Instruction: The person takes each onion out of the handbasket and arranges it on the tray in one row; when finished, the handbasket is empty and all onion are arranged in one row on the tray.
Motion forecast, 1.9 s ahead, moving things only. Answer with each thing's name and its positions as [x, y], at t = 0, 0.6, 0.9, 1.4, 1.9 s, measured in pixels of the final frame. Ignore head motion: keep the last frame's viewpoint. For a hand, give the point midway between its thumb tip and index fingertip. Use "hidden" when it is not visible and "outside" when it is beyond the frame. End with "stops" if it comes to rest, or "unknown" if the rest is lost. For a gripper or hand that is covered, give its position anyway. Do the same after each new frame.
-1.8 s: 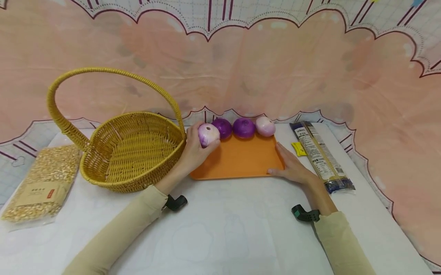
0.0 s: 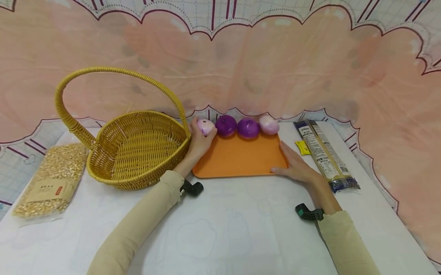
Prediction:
left hand: [202, 123] [202, 122] [201, 120] [204, 117] [205, 114]

